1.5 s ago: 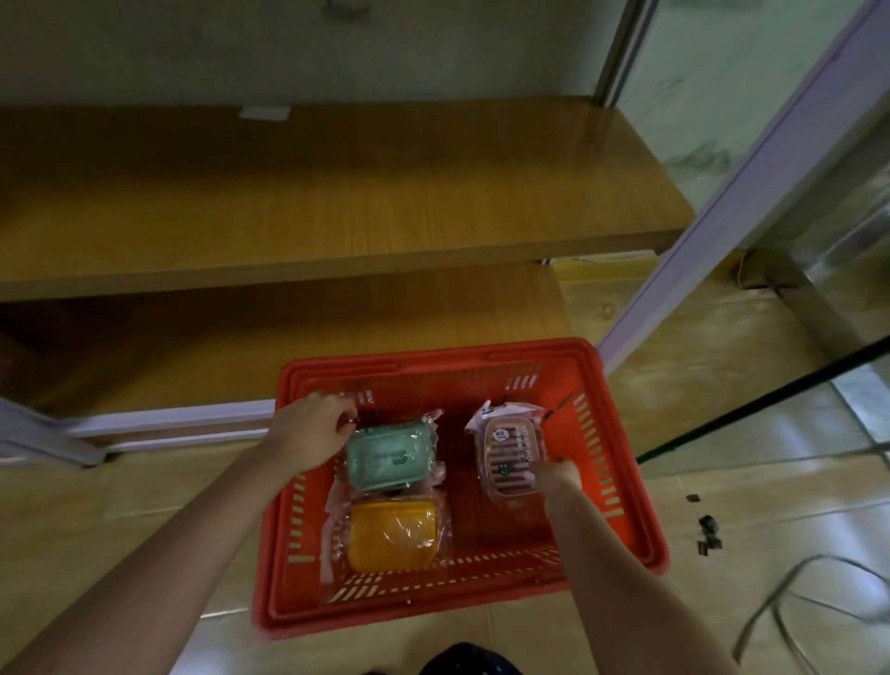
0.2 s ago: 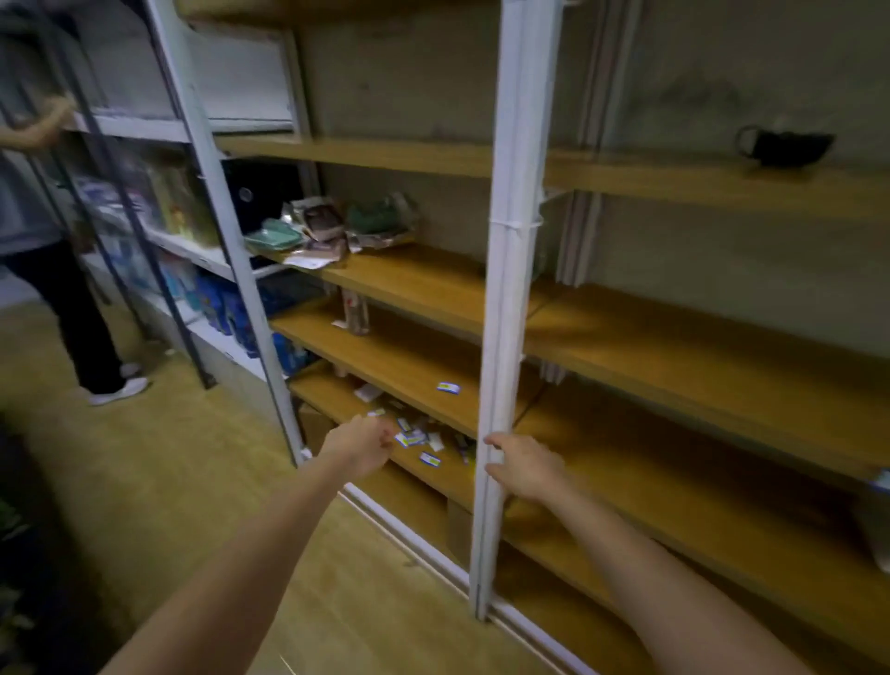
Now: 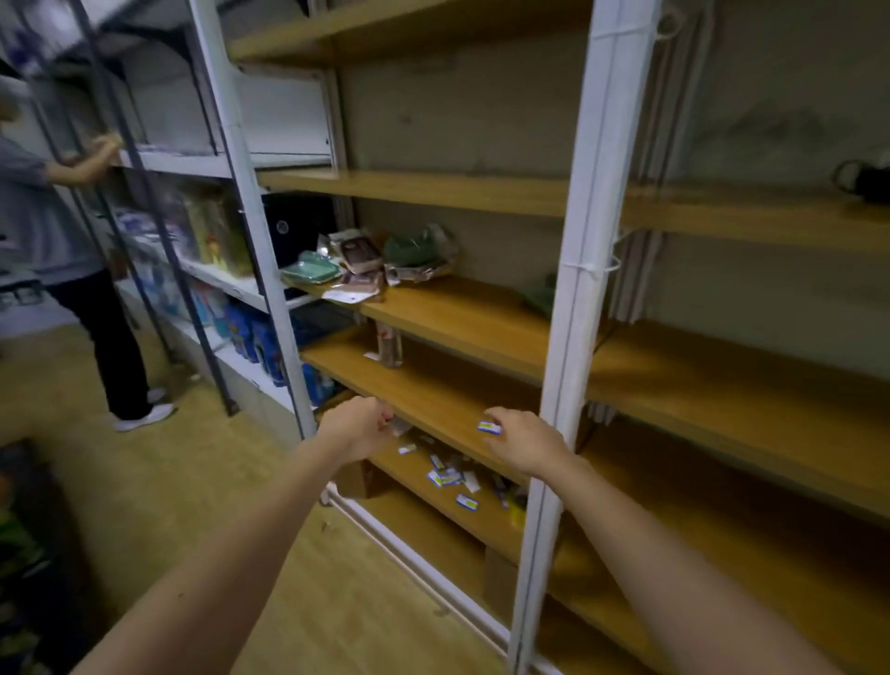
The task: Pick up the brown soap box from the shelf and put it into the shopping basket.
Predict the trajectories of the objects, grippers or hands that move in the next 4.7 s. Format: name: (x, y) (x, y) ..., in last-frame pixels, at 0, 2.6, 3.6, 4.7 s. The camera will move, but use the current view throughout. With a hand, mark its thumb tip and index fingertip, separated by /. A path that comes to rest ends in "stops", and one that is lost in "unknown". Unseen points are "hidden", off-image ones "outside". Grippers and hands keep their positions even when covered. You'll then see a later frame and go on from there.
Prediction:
dark brown soap box: (357, 252) (355, 246) (397, 336) outside
green soap box: (412, 249) (417, 241) (479, 420) outside
left hand: (390, 423)/(390, 426) (372, 234)/(376, 233) (441, 325)/(441, 324) (769, 612)/(775, 606)
right hand: (482, 432)/(483, 406) (443, 223)/(445, 230) (521, 404)/(531, 406) outside

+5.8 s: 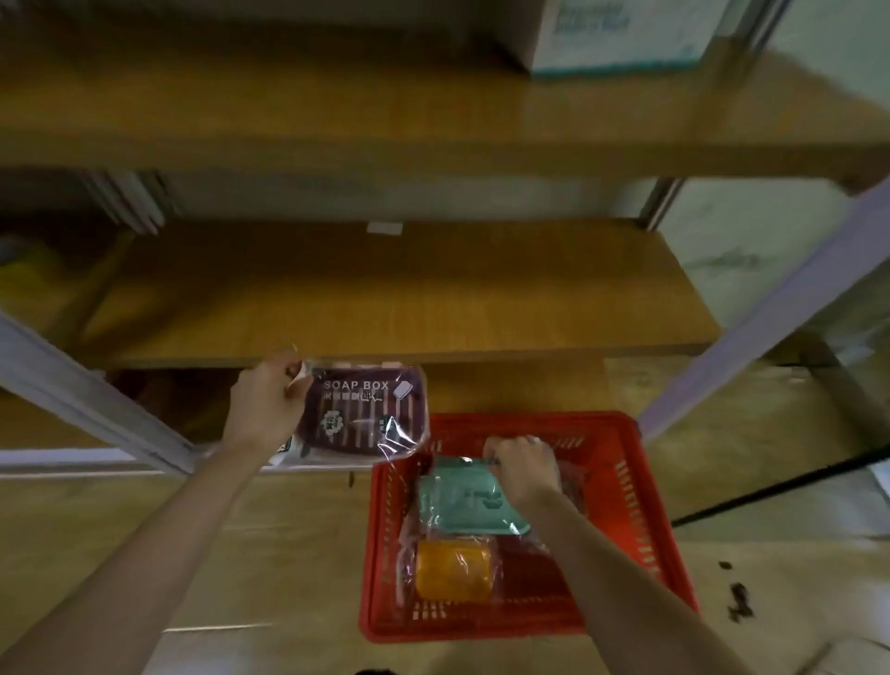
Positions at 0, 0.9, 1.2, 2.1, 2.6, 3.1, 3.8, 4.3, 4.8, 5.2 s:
dark brown soap box: (362, 412) (505, 506) (563, 519) (648, 475) stops
green soap box: (473, 498) (455, 513) stops
left hand: (306, 370)/(301, 374) (466, 446)/(470, 437) (552, 467)/(558, 461) (434, 347)/(440, 324) unknown
right hand: (497, 456)/(485, 450) (569, 476)/(558, 462) (637, 492)/(625, 481) (609, 352)/(582, 347) unknown

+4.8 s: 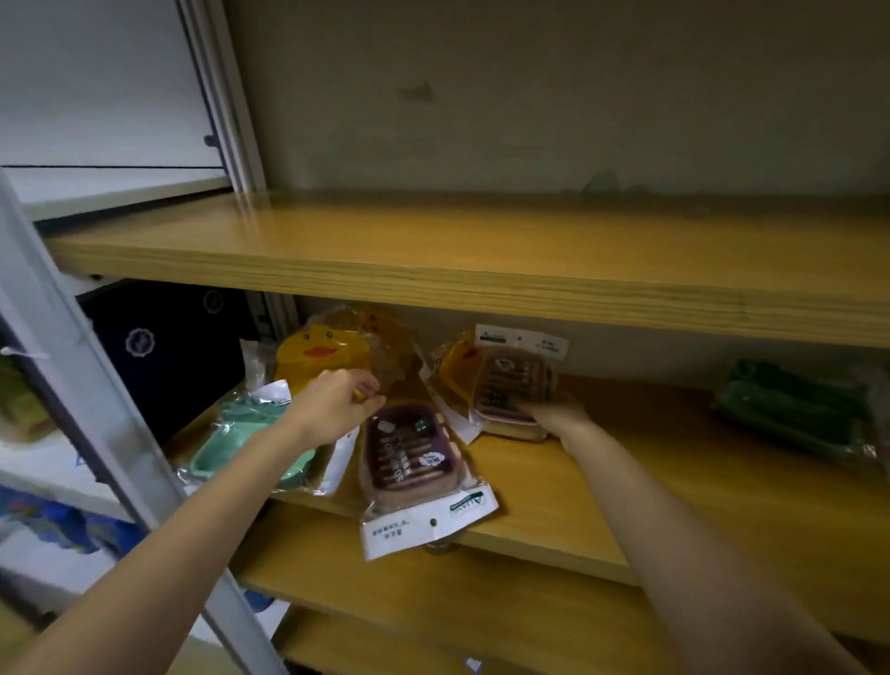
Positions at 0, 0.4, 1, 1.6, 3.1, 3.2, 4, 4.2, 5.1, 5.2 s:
dark brown soap box: (412, 454) (409, 460) (436, 447) outside outside outside outside outside outside outside
light brown soap box: (512, 391) (559, 398) (628, 453) outside hidden hidden outside outside hidden hidden
left hand: (386, 393)/(378, 384) (435, 428)/(426, 417) (421, 381)/(418, 392) (700, 567)/(701, 545) outside outside outside outside outside outside
right hand: (512, 399)/(533, 398) (571, 398)/(580, 410) (641, 446)/(646, 460) outside unknown

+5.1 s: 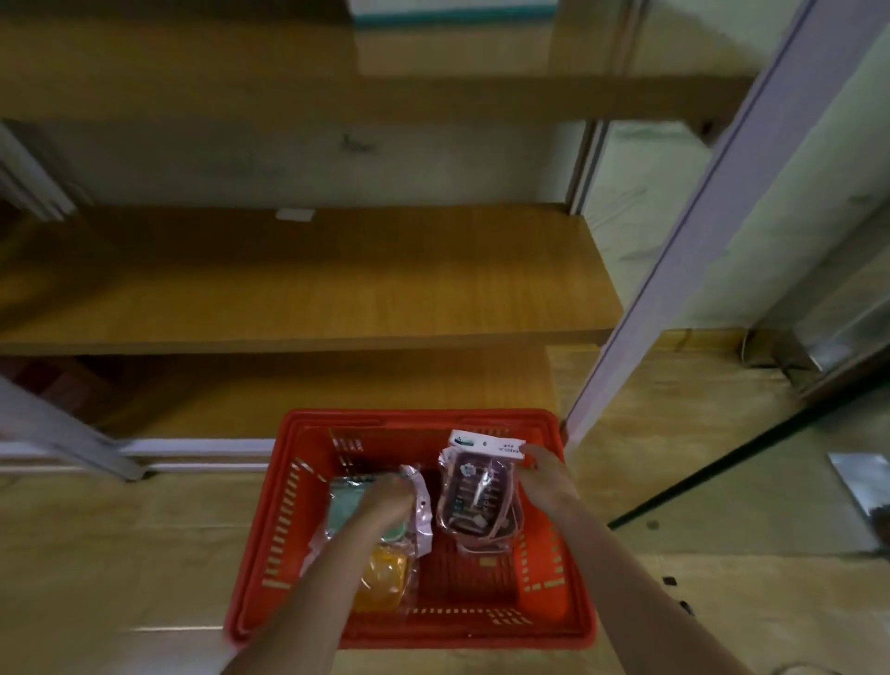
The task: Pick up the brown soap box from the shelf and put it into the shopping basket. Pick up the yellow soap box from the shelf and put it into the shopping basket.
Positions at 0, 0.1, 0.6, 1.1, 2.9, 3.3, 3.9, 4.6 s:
left hand: (406, 485)/(408, 495) (360, 462)/(371, 475) unknown
right hand: (514, 459)/(516, 446) (511, 441)/(510, 434) unknown

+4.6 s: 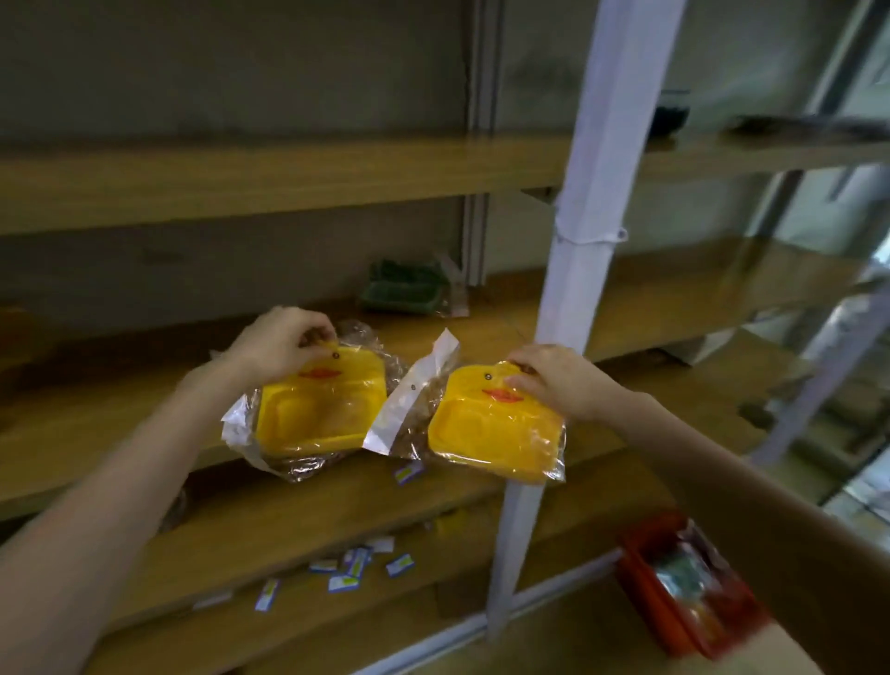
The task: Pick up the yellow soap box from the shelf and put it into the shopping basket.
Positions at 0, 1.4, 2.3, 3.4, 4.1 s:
yellow duck soap box: (320, 404) (809, 418) (746, 527) (733, 599) (765, 590)
yellow duck soap box: (495, 423) outside (773, 567) hidden hidden
left hand: (330, 350)/(335, 341) (757, 398)/(753, 393) (691, 510)/(683, 507) (708, 581)/(705, 577) (710, 557)/(704, 556)
right hand: (502, 374)/(498, 359) outside/(889, 440) (731, 558)/(719, 557) (731, 552)/(723, 550) (738, 528)/(722, 523)

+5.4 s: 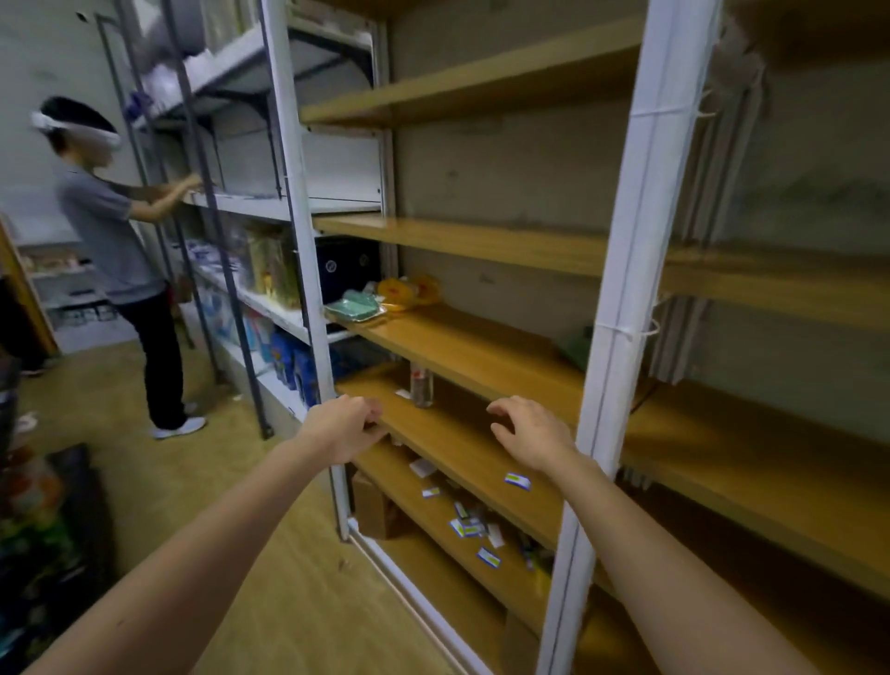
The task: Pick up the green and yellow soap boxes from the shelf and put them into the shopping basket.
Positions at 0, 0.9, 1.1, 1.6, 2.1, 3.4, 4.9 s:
green soap box: (355, 306) (355, 306) (357, 302) (361, 322) (351, 309) (508, 440) outside
yellow duck soap box: (396, 292) (396, 292) (396, 292) (396, 292) (395, 300) (540, 528) hidden
left hand: (388, 421)/(380, 416) (348, 304)/(350, 303) (347, 296)/(349, 292) (358, 297)/(365, 295) (347, 280)/(348, 280) (512, 407)/(515, 406) outside
right hand: (489, 419)/(485, 401) (408, 312)/(407, 306) (407, 305)/(407, 302) (399, 283)/(404, 277) (394, 284)/(401, 280) (556, 483)/(580, 499) unknown

